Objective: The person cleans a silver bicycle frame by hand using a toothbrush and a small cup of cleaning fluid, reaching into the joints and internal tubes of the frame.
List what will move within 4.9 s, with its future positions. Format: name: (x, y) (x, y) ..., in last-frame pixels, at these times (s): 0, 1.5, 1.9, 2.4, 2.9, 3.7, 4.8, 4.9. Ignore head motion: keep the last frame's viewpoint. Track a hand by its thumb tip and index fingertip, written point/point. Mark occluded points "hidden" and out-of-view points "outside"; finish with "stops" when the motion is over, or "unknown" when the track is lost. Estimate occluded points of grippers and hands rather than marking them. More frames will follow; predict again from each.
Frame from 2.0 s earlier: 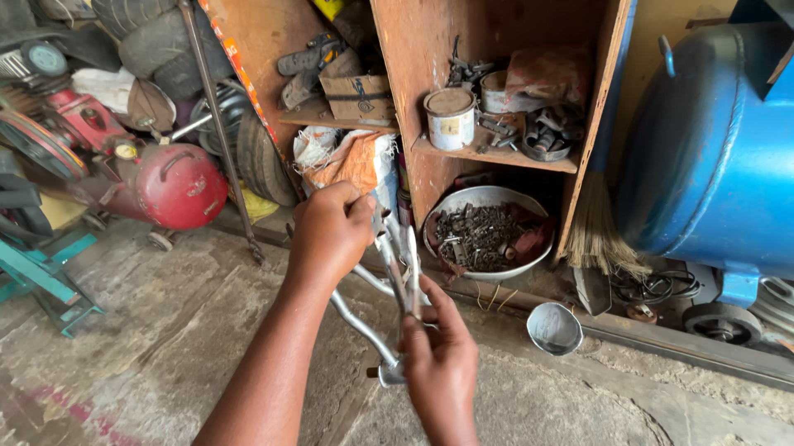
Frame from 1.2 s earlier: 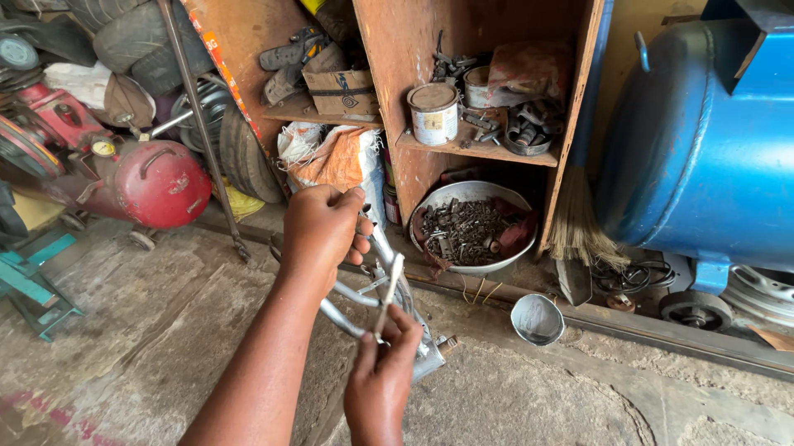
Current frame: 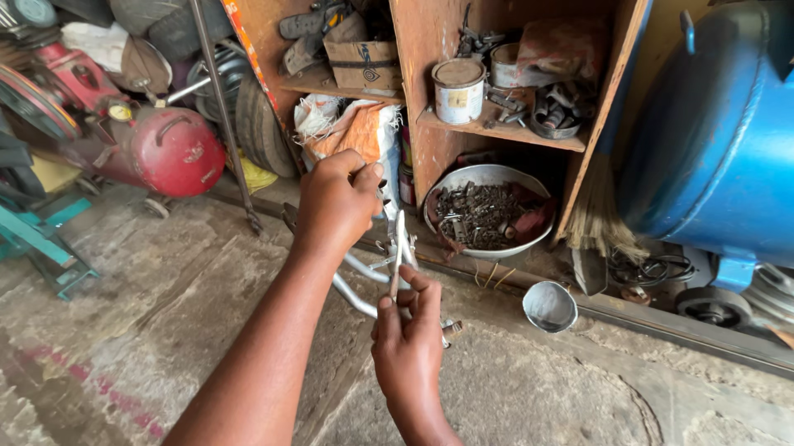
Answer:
silver bicycle frame: (382, 266) (391, 277) (386, 280) (386, 283) (381, 279) (387, 267) stops
white toothbrush: (397, 256) (419, 336) (416, 330) (413, 332) (407, 329) (383, 283) (397, 267) (386, 287)
left hand: (378, 167)/(373, 186) (383, 170)/(371, 181) (382, 175)/(375, 184) (384, 178)/(370, 187) (380, 180)/(371, 191) (360, 185)/(351, 185) (368, 178)/(364, 181) (369, 181)/(363, 182)
right hand: (384, 302)/(401, 277) (450, 335)/(432, 338) (442, 329)/(422, 328) (436, 336)/(427, 331) (435, 326)/(431, 329) (375, 327)/(395, 284) (389, 311)/(407, 262) (379, 329)/(396, 278)

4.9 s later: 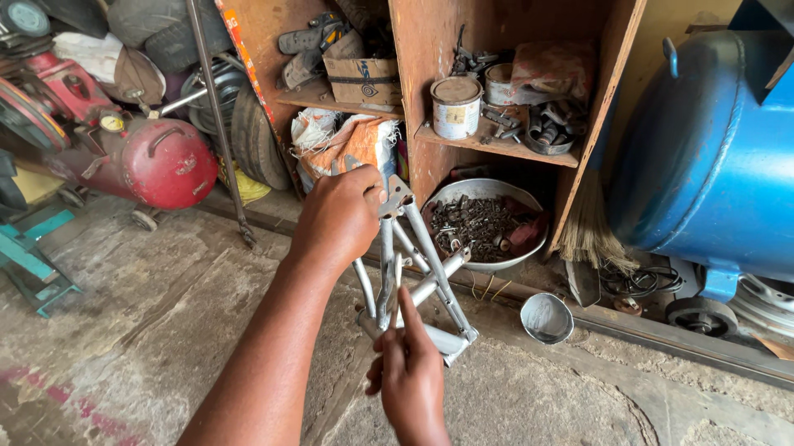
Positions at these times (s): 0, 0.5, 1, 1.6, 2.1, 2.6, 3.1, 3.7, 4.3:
silver bicycle frame: (399, 270) (425, 263) (428, 268) (424, 270) (421, 268) (419, 269) (411, 270) (419, 271) (426, 276)
white toothbrush: (396, 295) (398, 299) (412, 296) (413, 309) (425, 300) (425, 307) (392, 299) (398, 352) (401, 335)
left hand: (383, 191)/(376, 192) (411, 188)/(405, 192) (414, 188)/(404, 193) (410, 189)/(401, 197) (413, 188)/(403, 196) (406, 186)/(402, 191) (381, 184)/(374, 192) (400, 186)/(389, 193) (396, 200)/(394, 189)
right hand: (390, 337)/(405, 286) (395, 308)/(423, 273) (389, 337)/(423, 289) (397, 340)/(425, 302) (408, 343)/(437, 296) (411, 346)/(438, 300) (380, 346)/(400, 307) (396, 360)/(402, 334) (403, 347)/(408, 323)

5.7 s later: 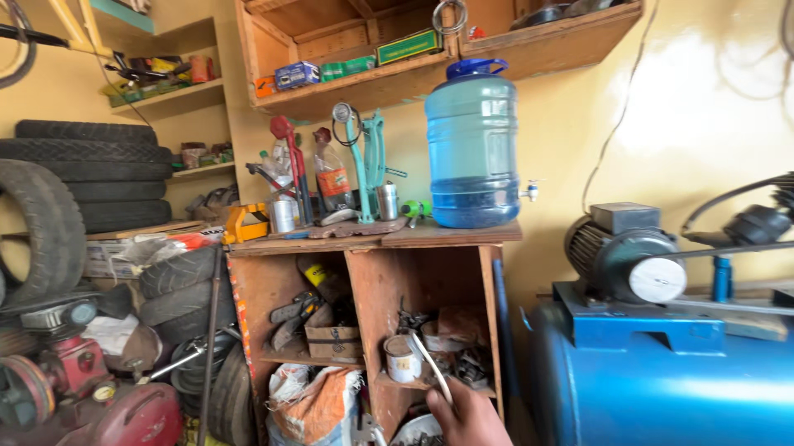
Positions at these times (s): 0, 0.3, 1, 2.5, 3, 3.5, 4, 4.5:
silver bicycle frame: (372, 434) (380, 440) outside outside outside outside outside (367, 445)
white toothbrush: (433, 368) (427, 314) (434, 341) outside outside outside outside outside
right hand: (432, 394)/(434, 392) (432, 342)/(436, 341) (431, 363)/(438, 372) outside outside outside outside outside

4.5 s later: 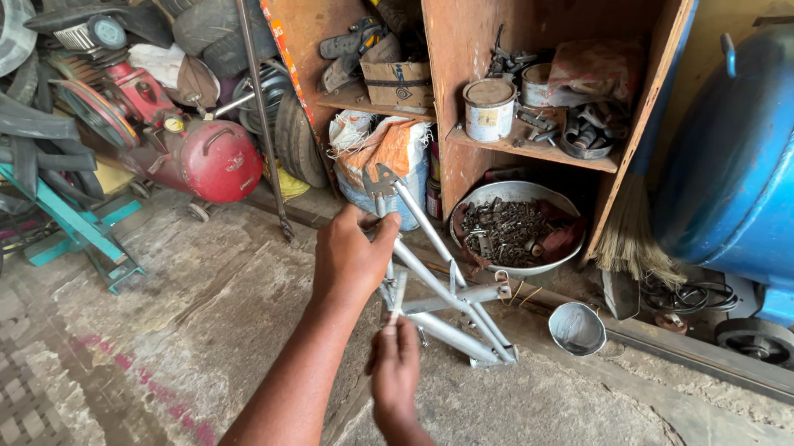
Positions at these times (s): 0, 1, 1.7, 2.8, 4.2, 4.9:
silver bicycle frame: (432, 287) (431, 291) (435, 281) (432, 287) (481, 348) (469, 345)
white toothbrush: (397, 301) (393, 328) (418, 322) (404, 326) (563, 167) (474, 181)
left hand: (393, 218)/(373, 230) (398, 208)/(386, 210) (394, 210)/(384, 223) (386, 216)/(378, 230) (416, 255)/(418, 212) (409, 285)/(429, 231)
right hand: (385, 332)/(378, 329) (390, 352)/(388, 349) (432, 343)/(429, 326) (417, 345)/(414, 333) (547, 223)/(558, 207) (476, 253)/(481, 208)

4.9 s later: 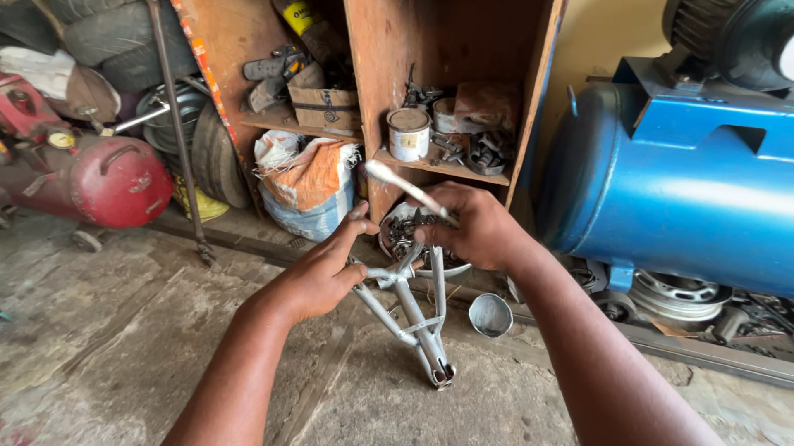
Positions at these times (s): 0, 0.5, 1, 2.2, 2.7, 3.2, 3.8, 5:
silver bicycle frame: (412, 307) (428, 294) (447, 286) (335, 306) (362, 308) (380, 283) (385, 275) (361, 278)
white toothbrush: (409, 190) (434, 177) (458, 161) (378, 196) (340, 225) (390, 181) (417, 167) (499, 292)
left hand: (362, 271)/(375, 229) (374, 290)/(345, 300) (442, 360)/(406, 354) (357, 264)/(340, 244) (354, 266)/(338, 242) (138, 288)/(131, 314) (167, 256)/(190, 291) (344, 210)/(285, 193)
right hand: (414, 239)/(414, 208) (432, 223)/(436, 197) (450, 207)/(469, 180) (378, 241)/(380, 246) (357, 257)/(367, 258) (382, 225)/(389, 231) (402, 215)/(408, 221) (509, 292)/(508, 291)

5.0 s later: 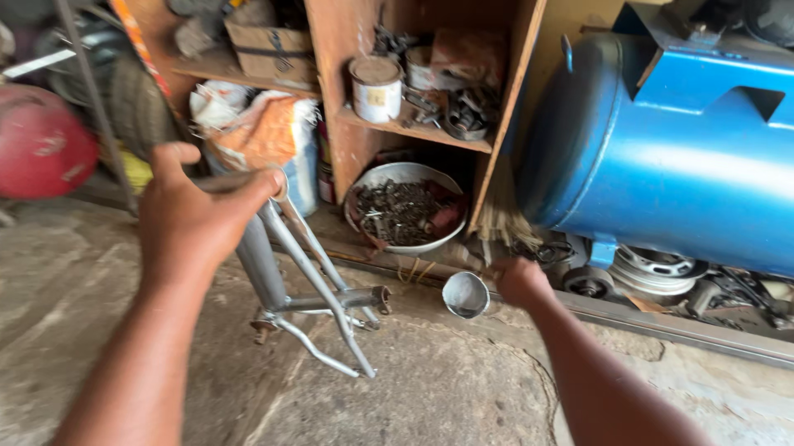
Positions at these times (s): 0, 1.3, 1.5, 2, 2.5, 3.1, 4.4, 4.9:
silver bicycle frame: (304, 273) (339, 251) (331, 258) (327, 281) (328, 244) (313, 243) stops
white toothbrush: (478, 269) (474, 314) (470, 311) (520, 117) (445, 159) (358, 153) (357, 162) (352, 174)
left hand: (274, 181)/(188, 157) (327, 155)/(246, 137) (329, 157)/(244, 134) (355, 165)/(229, 142) (351, 121)/(243, 99) (313, 121)/(234, 117) (312, 125)/(237, 105) (319, 119)/(233, 102)
right hand: (489, 269)/(487, 268) (488, 313)/(492, 324) (489, 311)/(488, 315) (553, 141)/(534, 154) (468, 168)/(465, 154) (397, 151)/(394, 141) (392, 161)/(389, 158) (385, 177)/(382, 174)

